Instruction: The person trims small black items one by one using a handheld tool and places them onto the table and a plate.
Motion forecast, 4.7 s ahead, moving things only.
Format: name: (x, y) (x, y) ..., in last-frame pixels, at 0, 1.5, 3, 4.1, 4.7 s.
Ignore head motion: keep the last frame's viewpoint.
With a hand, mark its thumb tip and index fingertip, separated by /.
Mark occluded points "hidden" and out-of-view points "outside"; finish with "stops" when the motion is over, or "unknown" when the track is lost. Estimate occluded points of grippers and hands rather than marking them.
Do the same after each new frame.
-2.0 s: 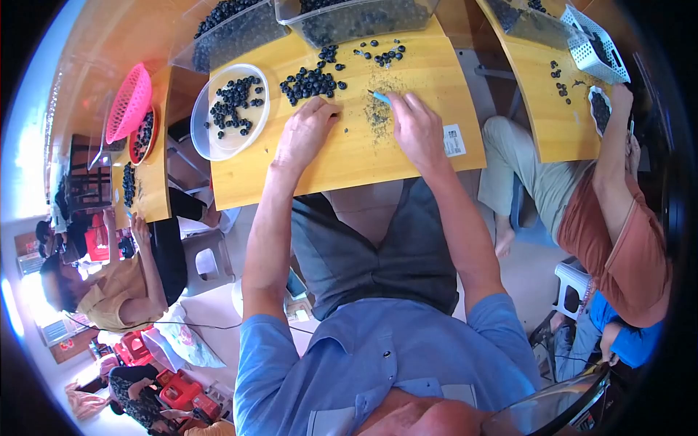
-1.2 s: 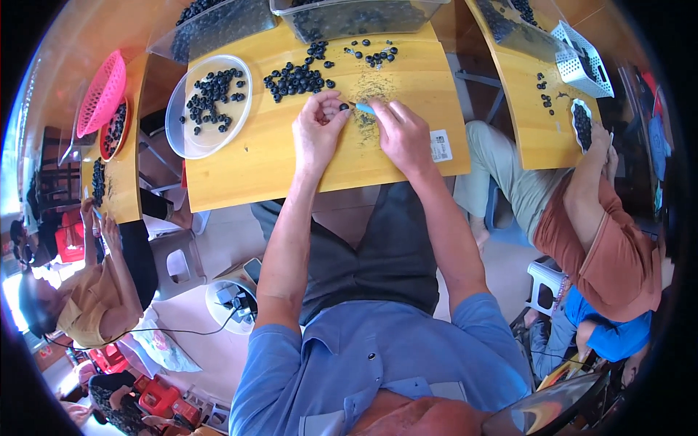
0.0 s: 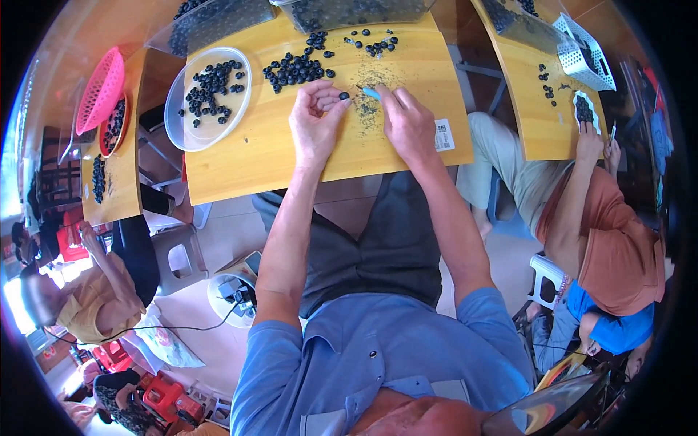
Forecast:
small black bead: hidden (333, 78) (344, 96) (345, 95) (257, 97)
left hand: (348, 102)/(328, 81) (338, 85)/(339, 72) (345, 102)/(330, 81) (348, 102)/(331, 82) (259, 101)/(254, 96)

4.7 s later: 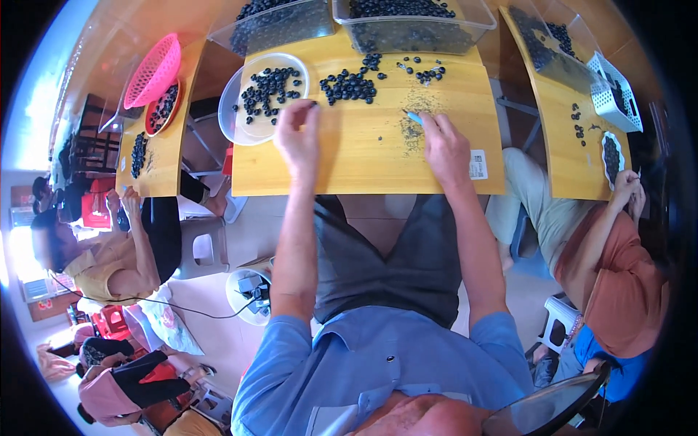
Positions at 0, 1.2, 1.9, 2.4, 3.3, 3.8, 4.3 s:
small black bead: hidden (398, 117) (398, 117) (397, 117) (400, 121) (391, 112) (281, 97)
left hand: (315, 108)/(310, 103) (399, 123)/(394, 110) (399, 122)/(392, 105) (399, 121)/(392, 110) (401, 127)/(392, 125) (393, 118)/(391, 106) (285, 100)/(280, 92)

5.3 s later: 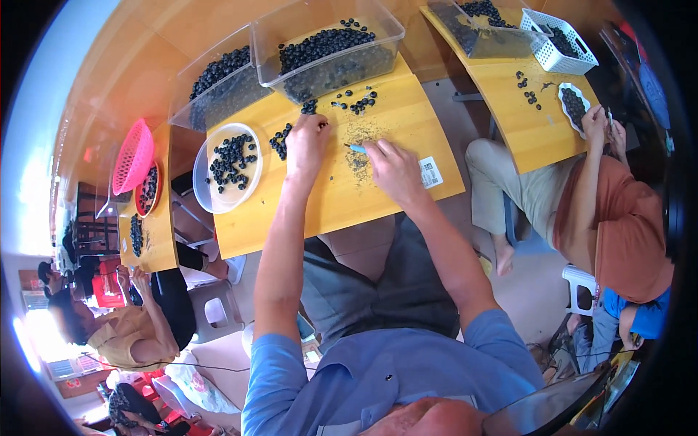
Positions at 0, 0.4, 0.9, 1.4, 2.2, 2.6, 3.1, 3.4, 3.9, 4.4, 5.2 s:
small black bead: (324, 125) (332, 150) (336, 148) (348, 151) (346, 152) (342, 150) (301, 156) (324, 153) (343, 149) stops
left hand: (328, 128)/(323, 122) (339, 152)/(335, 146) (339, 153)/(337, 144) (350, 156)/(339, 140) (349, 156)/(337, 145) (345, 157)/(337, 144) (305, 160)/(298, 155) (333, 154)/(320, 148) (345, 153)/(340, 144) stops

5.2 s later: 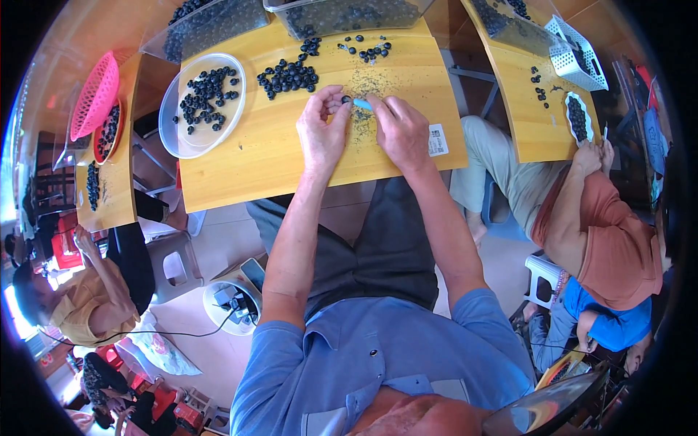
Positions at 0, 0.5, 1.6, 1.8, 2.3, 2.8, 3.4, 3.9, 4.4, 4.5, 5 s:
small black bead: hidden hidden (314, 98) (312, 101) (316, 104) (337, 100) (341, 101) (339, 102) (342, 99) (342, 100) (345, 105)
left hand: (347, 105)/(338, 87) (341, 103)/(340, 93) (307, 98)/(313, 88) (304, 106)/(313, 94) (315, 108)/(315, 96) (342, 105)/(335, 96) (343, 107)/(336, 90) (344, 109)/(331, 93) (343, 106)/(331, 93) (343, 107)/(331, 93) (345, 111)/(331, 100)

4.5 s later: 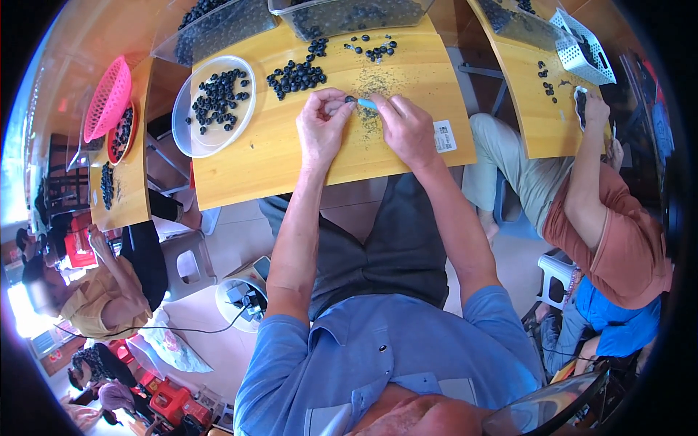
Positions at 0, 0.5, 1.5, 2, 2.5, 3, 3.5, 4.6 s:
small black bead: (350, 99) (353, 104) (219, 108) hidden hidden hidden hidden hidden
small black bead: hidden hidden hidden hidden hidden (299, 98) (298, 97) (350, 100)
left hand: (352, 106)/(340, 93) (353, 110)/(340, 99) (220, 111)/(215, 101) (274, 97)/(272, 86) (285, 102)/(283, 93) (296, 105)/(289, 89) (305, 100)/(294, 93) (353, 105)/(342, 90)

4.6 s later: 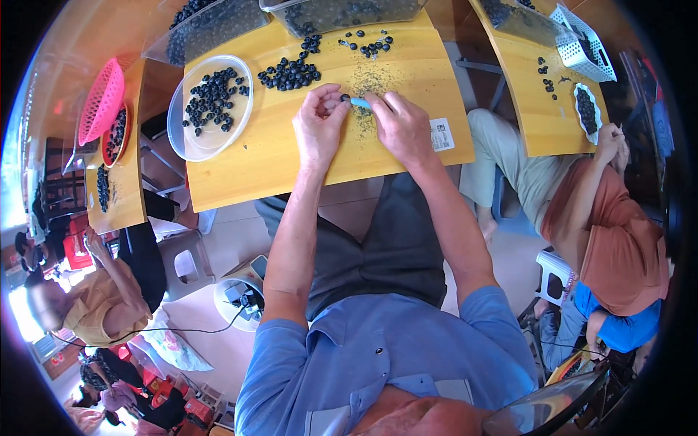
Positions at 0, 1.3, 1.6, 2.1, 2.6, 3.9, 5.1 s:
small black bead: hidden hidden hidden (285, 103) (291, 95) (300, 110) (339, 95)
left hand: (348, 103)/(336, 88) (250, 108)/(247, 100) (276, 94)/(276, 82) (296, 104)/(287, 93) (294, 100)/(288, 91) (302, 113)/(299, 103) (342, 100)/(336, 91)

